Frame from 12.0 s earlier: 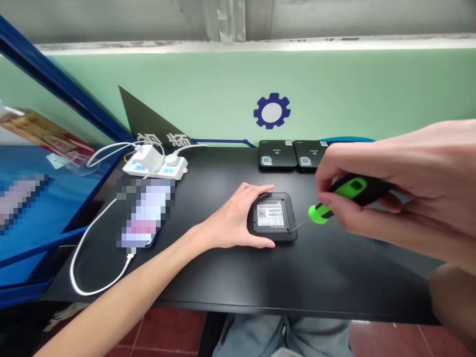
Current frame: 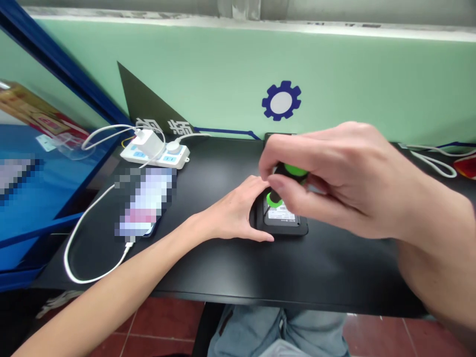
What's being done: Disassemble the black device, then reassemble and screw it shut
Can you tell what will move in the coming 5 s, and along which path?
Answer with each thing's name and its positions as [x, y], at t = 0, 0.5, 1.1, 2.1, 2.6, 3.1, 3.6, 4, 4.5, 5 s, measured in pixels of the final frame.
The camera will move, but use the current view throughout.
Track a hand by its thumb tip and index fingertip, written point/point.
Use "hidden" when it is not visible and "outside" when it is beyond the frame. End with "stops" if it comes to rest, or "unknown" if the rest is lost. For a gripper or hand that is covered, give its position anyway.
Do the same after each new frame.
black and lime-green screwdriver: [279, 190] [280, 195] [284, 186] [284, 185] [285, 182] [283, 182] [284, 186] [282, 191] [281, 186] [284, 182]
right hand: [274, 181]/[279, 187] [269, 182]/[290, 193] [276, 177]/[271, 178] [287, 179]/[276, 182] [275, 184]/[284, 186] [281, 182]/[277, 184] [281, 187]/[284, 189] [281, 189]/[282, 192] [272, 190]/[284, 185] [269, 187]/[288, 180]

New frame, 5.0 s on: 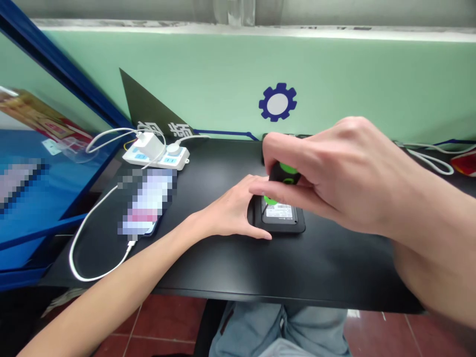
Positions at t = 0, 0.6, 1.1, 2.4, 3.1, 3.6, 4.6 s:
black and lime-green screwdriver: [277, 179] [283, 192] [284, 194] [282, 186] [277, 188] [280, 189] [284, 184]
right hand: [262, 184]/[282, 177] [282, 197]/[265, 195] [300, 193]/[275, 201] [268, 201]/[273, 179] [279, 185]/[268, 186] [297, 190]/[267, 187] [287, 185]/[264, 181]

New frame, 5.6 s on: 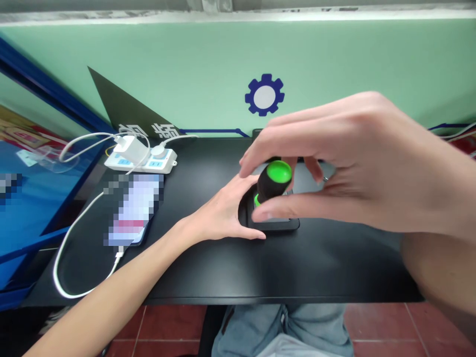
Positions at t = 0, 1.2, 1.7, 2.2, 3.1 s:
black and lime-green screwdriver: [269, 188] [269, 190] [322, 172] [355, 185] [375, 192]
left hand: [269, 238]/[273, 182] [269, 240]/[275, 180] [264, 242]/[271, 173] [274, 245]/[271, 168] [271, 251]/[278, 176]
right hand: [253, 203]/[259, 186] [254, 196]/[265, 188] [290, 192]/[313, 168] unknown

